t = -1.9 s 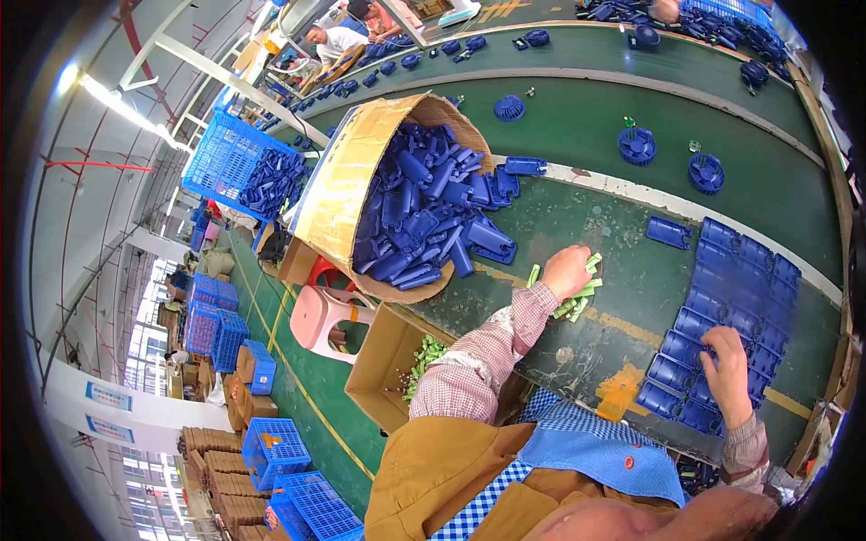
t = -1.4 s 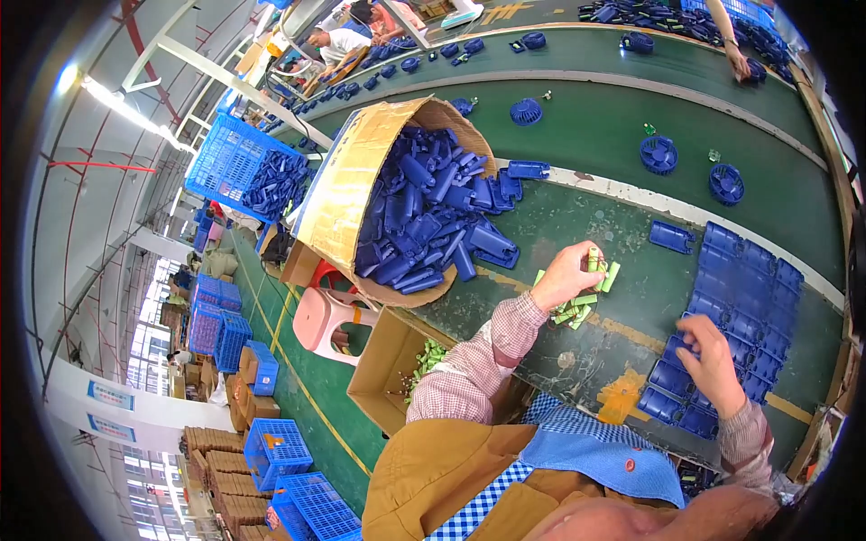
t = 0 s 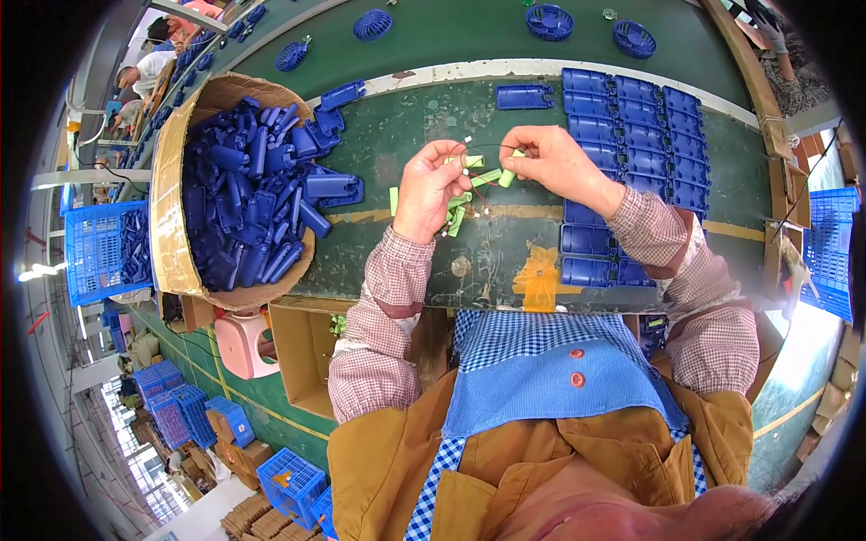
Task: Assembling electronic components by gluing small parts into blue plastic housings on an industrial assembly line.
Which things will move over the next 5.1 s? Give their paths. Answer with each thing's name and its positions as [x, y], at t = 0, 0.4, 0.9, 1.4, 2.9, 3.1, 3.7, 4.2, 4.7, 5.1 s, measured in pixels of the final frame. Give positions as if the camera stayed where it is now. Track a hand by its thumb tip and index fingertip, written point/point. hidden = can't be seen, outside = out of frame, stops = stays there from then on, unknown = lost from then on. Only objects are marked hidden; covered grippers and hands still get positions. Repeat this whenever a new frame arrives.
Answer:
green battery with wire lead: [510, 170] [508, 162] [529, 187] [552, 221] [569, 259] [573, 261] [568, 251] [542, 246] [530, 243] [532, 241]
green battery with wire lead: [467, 161] [486, 178] stops
left hand: [461, 160]/[461, 149] [472, 162]/[458, 140] [527, 185]/[528, 177] [545, 216]/[546, 203] [569, 268]/[570, 252] [572, 269]/[570, 258] [570, 260]/[567, 253] [545, 252]/[550, 246] [533, 246]/[538, 248] [533, 246]/[539, 247]
right hand: [506, 164]/[506, 163] [520, 157]/[516, 157] [550, 186]/[555, 189] [575, 213]/[560, 201] [598, 233]/[602, 235] [604, 233]/[606, 233] [685, 221]/[681, 212] [777, 244]/[774, 235] [789, 279]/[796, 282] [780, 280]/[788, 289]

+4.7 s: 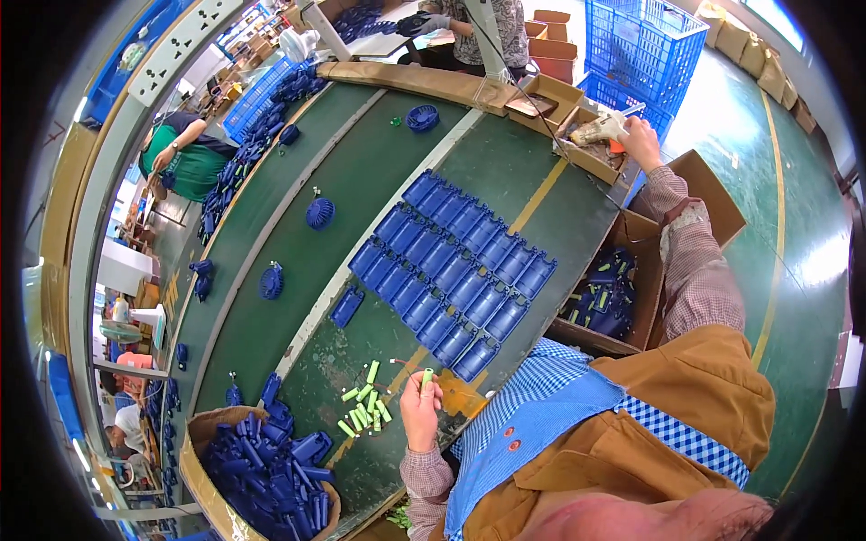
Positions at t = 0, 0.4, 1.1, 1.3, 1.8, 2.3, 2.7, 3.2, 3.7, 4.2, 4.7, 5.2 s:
white hot glue gun: [601, 130] [604, 128] [635, 109] [676, 125] [564, 144] [435, 161] [427, 165] [429, 165] [440, 159] [445, 159] [436, 156] [443, 160]
green battery with wire lead: [426, 380] [426, 378] [427, 380] [428, 377] [397, 329] [381, 213] [395, 198] [402, 193] [416, 187] [421, 187] stops
left hand: [429, 380]/[435, 378] [430, 379]/[435, 376] [430, 382]/[430, 373] [430, 380]/[428, 373] [401, 338]/[397, 330] [385, 221]/[382, 218] [398, 207]/[391, 207] [407, 201]/[399, 199] [419, 195]/[410, 192] [424, 195]/[416, 191] [427, 200]/[421, 196] [425, 199]/[415, 188]
right hand: [619, 135]/[626, 125] [618, 145]/[632, 136] [642, 138]/[652, 129] [666, 148]/[664, 142] [584, 174]/[560, 158] [475, 189]/[460, 181] [469, 197]/[458, 192] [471, 198]/[460, 191] [477, 193]/[467, 185] [482, 195]/[472, 188] [475, 193]/[464, 184] [482, 197]/[472, 187]

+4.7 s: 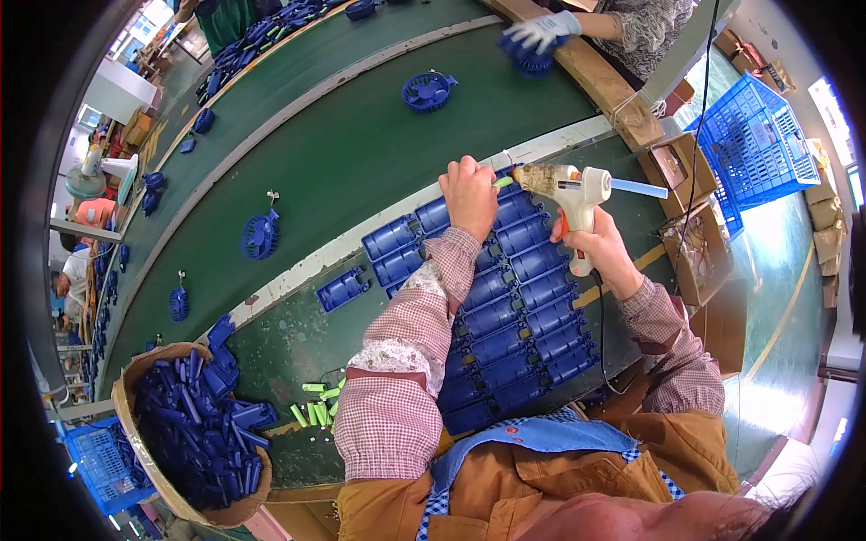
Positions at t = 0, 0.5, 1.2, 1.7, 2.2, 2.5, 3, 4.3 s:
white hot glue gun: [570, 188] [573, 196] [586, 192] [595, 202] [576, 246] [558, 280] [574, 270] [563, 219]
green battery with wire lead: [349, 376] [349, 376] [349, 376] [342, 367] [492, 345] [521, 344] [546, 371] [476, 213]
left hand: [496, 190]/[493, 183] [496, 190]/[492, 173] [294, 358]/[290, 351] [348, 372]/[339, 363] [498, 342]/[491, 332] [530, 340]/[520, 335] [544, 372]/[541, 365] [474, 222]/[468, 218]
right hand: [569, 239]/[559, 215] [573, 249]/[565, 222] [589, 239]/[576, 214] [595, 250]/[581, 225] [594, 310]/[560, 268] [588, 343]/[551, 302] [597, 331]/[562, 292] [567, 270]/[558, 248]

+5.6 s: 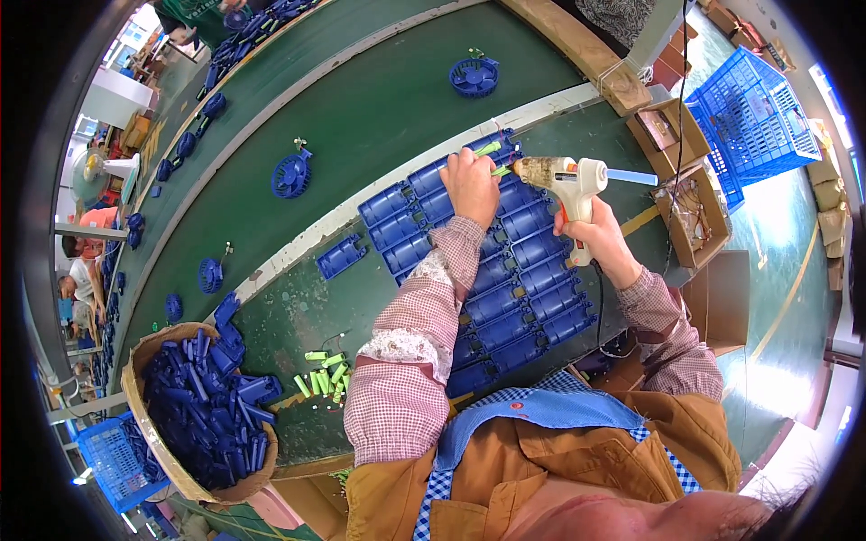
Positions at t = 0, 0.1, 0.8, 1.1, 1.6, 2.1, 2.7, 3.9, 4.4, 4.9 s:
white hot glue gun: [568, 179] [568, 181] [582, 183] [581, 187] [588, 191] [576, 208] [577, 205] [582, 211] [588, 206] [586, 199]
green battery with wire lead: [333, 360] [333, 360] [333, 360] [334, 357] [293, 356] [352, 300] [489, 197] [511, 197] stops
green battery with wire lead: [315, 356] [315, 356] [315, 356] [315, 356] [315, 356] [315, 356] [315, 356] [315, 356] [312, 345] [309, 333]
left hand: [496, 180]/[492, 172] [497, 181]/[491, 168] [303, 307]/[299, 298] [334, 361]/[330, 350] [300, 358]/[288, 349] [361, 305]/[350, 294] [486, 208]/[479, 198] [495, 201]/[494, 194] [310, 329]/[306, 323] [315, 335]/[306, 329]
right hand: [566, 228]/[559, 207] [567, 231]/[561, 211] [584, 229]/[572, 207] [584, 232]/[571, 209] [588, 235]/[575, 211] [576, 259]/[565, 239] [576, 258]/[567, 236] [578, 262]/[572, 238] [588, 252]/[575, 227] [587, 242]/[575, 219]

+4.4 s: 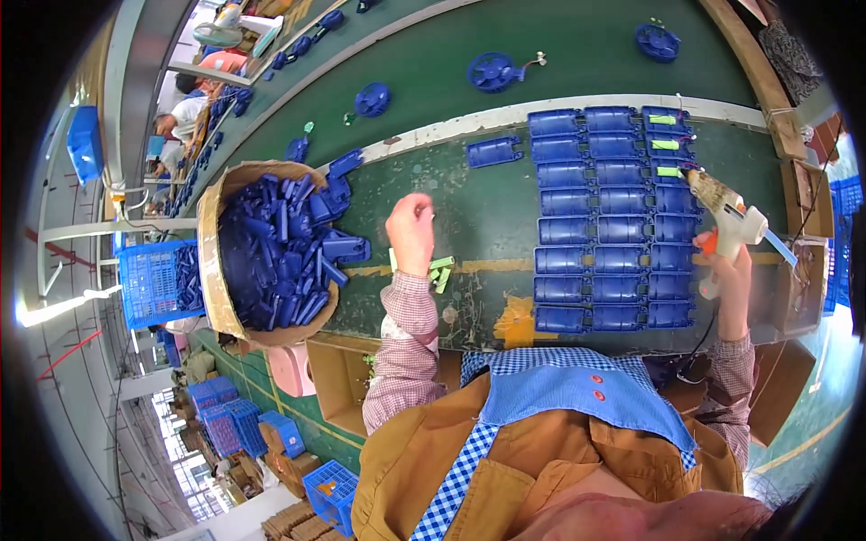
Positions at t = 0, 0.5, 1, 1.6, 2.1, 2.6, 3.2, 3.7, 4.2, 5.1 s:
white hot glue gun: [729, 216] [728, 210] [712, 207] [694, 220] [716, 210] [730, 229] [718, 243] [721, 241] [726, 254] [734, 257]
green battery with wire lead: [426, 219] [424, 213] [594, 234] [640, 243] [633, 260] [651, 293] [644, 216] [658, 190] [673, 198] [675, 201]
left hand: [430, 209]/[428, 202] [430, 217]/[424, 208] [570, 226]/[580, 218] [617, 240]/[626, 231] [628, 268]/[629, 249] [638, 298]/[625, 293] [632, 221]/[633, 215] [649, 197]/[642, 188] [664, 203]/[661, 191] [607, 212]/[605, 200]
right hand: [713, 257]/[711, 229] [715, 249]/[712, 223] [701, 276]/[687, 228] [686, 288]/[669, 241] [707, 278]/[691, 232] [717, 282]/[706, 240] [699, 293]/[697, 261] [701, 286]/[703, 264] [703, 298]/[705, 275] [708, 296]/[704, 276]

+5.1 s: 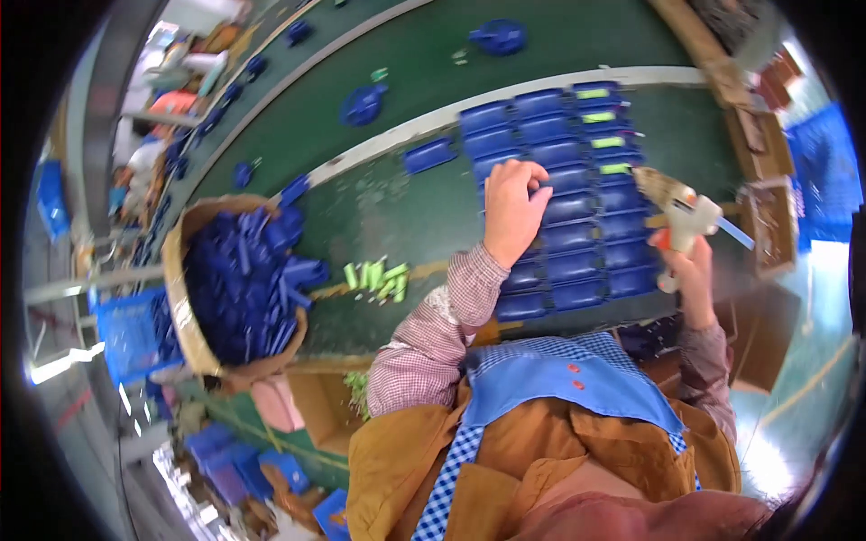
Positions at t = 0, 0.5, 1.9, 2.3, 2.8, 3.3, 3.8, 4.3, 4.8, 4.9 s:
white hot glue gun: [681, 207] [676, 203] [656, 226] [669, 228] [673, 234] [675, 235] stops
green battery with wire lead: [395, 272] [392, 277] [554, 202] [596, 191] [611, 193] stops
green battery with wire lead: [401, 288] [401, 288] [401, 288] [401, 288] [401, 288] [401, 288] [401, 288] [403, 296] [366, 308] [381, 296]
left hand: [541, 194]/[536, 182] [388, 282]/[387, 271] [543, 210]/[542, 201] [589, 200]/[582, 192] [604, 200]/[600, 193] [606, 201]/[603, 193] [529, 231]/[525, 213] [407, 300]/[397, 298] [376, 306]/[375, 293] [387, 296]/[390, 282]
right hand: [662, 251]/[655, 233] [666, 246]/[660, 220] [648, 277]/[643, 259] [655, 275]/[654, 257] [657, 282]/[655, 265] [658, 283]/[657, 265] [663, 280]/[656, 254] stops

